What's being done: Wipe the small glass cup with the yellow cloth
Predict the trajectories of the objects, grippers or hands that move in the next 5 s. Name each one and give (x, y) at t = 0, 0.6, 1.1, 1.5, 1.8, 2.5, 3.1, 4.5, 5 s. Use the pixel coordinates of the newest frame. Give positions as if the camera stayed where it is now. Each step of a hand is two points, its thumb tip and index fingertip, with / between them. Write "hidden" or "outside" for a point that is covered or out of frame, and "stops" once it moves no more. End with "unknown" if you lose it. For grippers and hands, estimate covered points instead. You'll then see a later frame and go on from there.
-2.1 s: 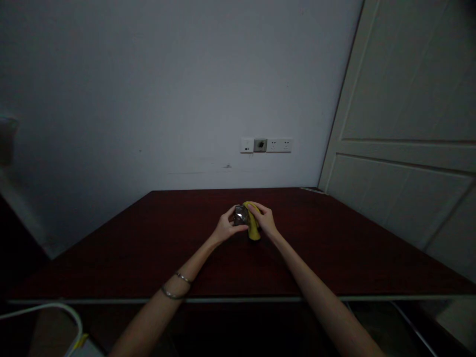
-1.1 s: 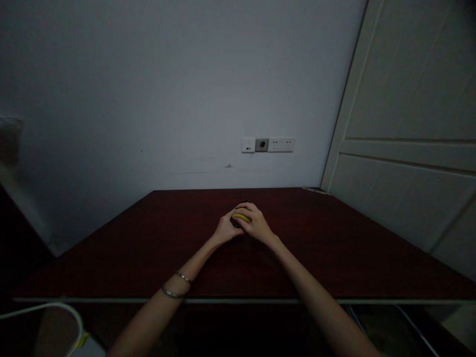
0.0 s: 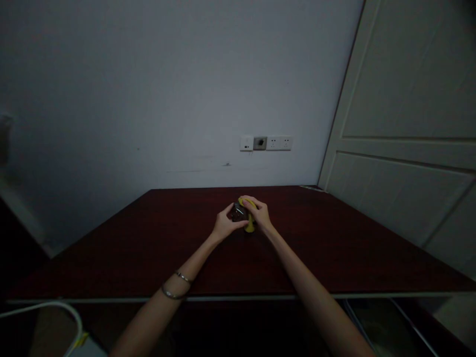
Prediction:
right hand: (244, 202)/(241, 199) (244, 205)/(242, 201) (242, 207)/(239, 203) (243, 210)/(240, 204) (247, 202)/(245, 198) (237, 225)/(241, 198) (239, 211)/(244, 199) (244, 206)/(241, 201) (244, 205)/(241, 202)

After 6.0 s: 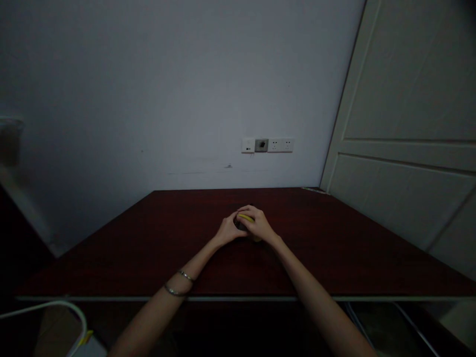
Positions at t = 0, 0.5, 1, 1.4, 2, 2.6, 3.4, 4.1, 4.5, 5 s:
small glass cup: (240, 223) (240, 218) (239, 216) (237, 215) (236, 212) (240, 210) (240, 214) (241, 216) (238, 212) (237, 216)
left hand: (249, 233)/(244, 214) (248, 227)/(243, 210) (248, 225)/(243, 209) (247, 223)/(242, 209) (241, 214)/(241, 214) (244, 219)/(243, 210) (248, 226)/(240, 205) stops
right hand: (240, 218)/(236, 217) (244, 210)/(240, 207) (244, 210)/(240, 206) (243, 211)/(240, 206) (239, 224)/(242, 200) (241, 214)/(245, 201) (249, 204)/(246, 202) (249, 206)/(247, 204) (245, 210)/(243, 206) (243, 212)/(240, 209)

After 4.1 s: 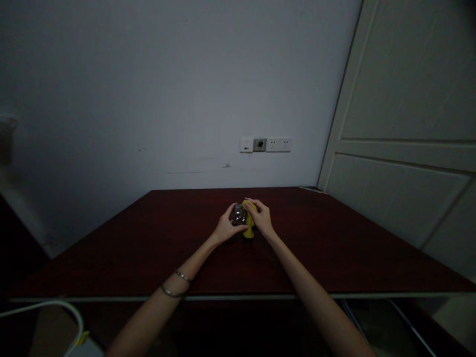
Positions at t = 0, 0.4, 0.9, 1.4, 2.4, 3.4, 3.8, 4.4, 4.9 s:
left hand: (248, 227)/(238, 204) (245, 223)/(235, 203) (245, 226)/(237, 204) (244, 225)/(237, 203) (243, 221)/(237, 206) (244, 220)/(237, 206) (244, 220)/(239, 207) (234, 209)/(238, 211) (241, 216)/(237, 204)
right hand: (246, 205)/(245, 203) (243, 209)/(240, 205) (241, 212)/(237, 209) (235, 205)/(232, 202) (237, 214)/(234, 212) (242, 210)/(240, 207) (246, 204)/(245, 200) (233, 225)/(241, 196) (238, 212)/(244, 198)

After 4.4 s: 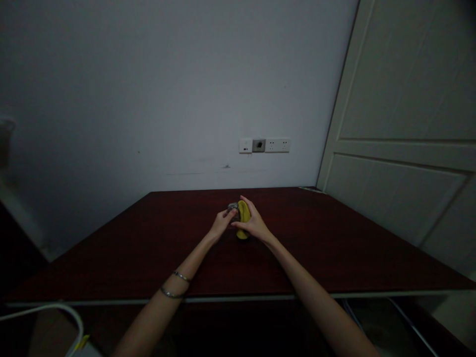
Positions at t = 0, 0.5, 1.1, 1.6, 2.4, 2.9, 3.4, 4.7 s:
left hand: (234, 209)/(238, 211) (241, 217)/(237, 204) (244, 223)/(236, 205) (244, 224)/(235, 204) (245, 228)/(238, 207) (245, 228)/(239, 205) (245, 227)/(238, 206) (243, 223)/(237, 207)
right hand: (234, 225)/(241, 197) (238, 213)/(244, 199) (246, 205)/(243, 199) (243, 209)/(242, 206) (245, 207)/(244, 206) (235, 211)/(231, 209) (236, 215)/(232, 213) (241, 208)/(239, 206)

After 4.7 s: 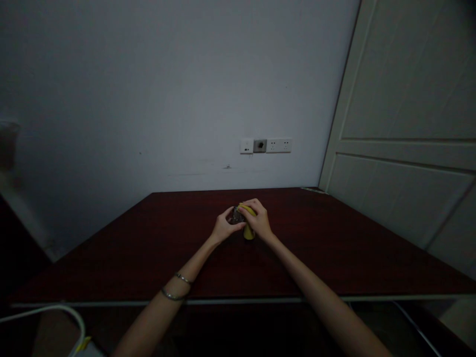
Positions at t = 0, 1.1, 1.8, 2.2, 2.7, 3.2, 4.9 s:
yellow cloth: (248, 219) (251, 222) (246, 218) (250, 219) (249, 219) (250, 223) (237, 209)
left hand: (244, 224)/(238, 208) (245, 224)/(238, 208) (239, 214)/(240, 214) (242, 219)/(244, 215) (247, 226)/(242, 210) (246, 227)/(238, 204) unknown
right hand: (242, 209)/(240, 208) (246, 210)/(245, 208) (237, 228)/(244, 201) (241, 219)/(247, 201) (243, 214)/(246, 201) (247, 211)/(244, 205) (234, 212)/(228, 211)

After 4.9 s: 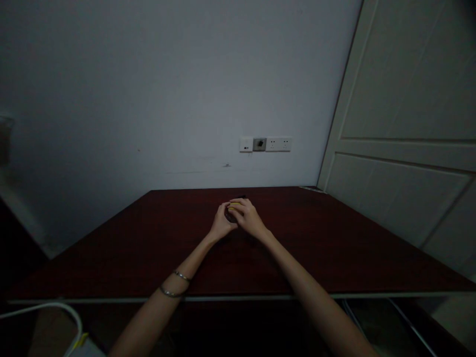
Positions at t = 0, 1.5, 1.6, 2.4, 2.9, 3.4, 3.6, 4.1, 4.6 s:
yellow cloth: (237, 207) (248, 221) (250, 220) (245, 218) (245, 216) (245, 220) (249, 221) stops
right hand: (233, 211)/(227, 209) (244, 206)/(241, 203) (247, 205)/(243, 201) (234, 227)/(240, 200) (239, 212)/(243, 200) (244, 206)/(241, 199) (244, 209)/(240, 203) stops

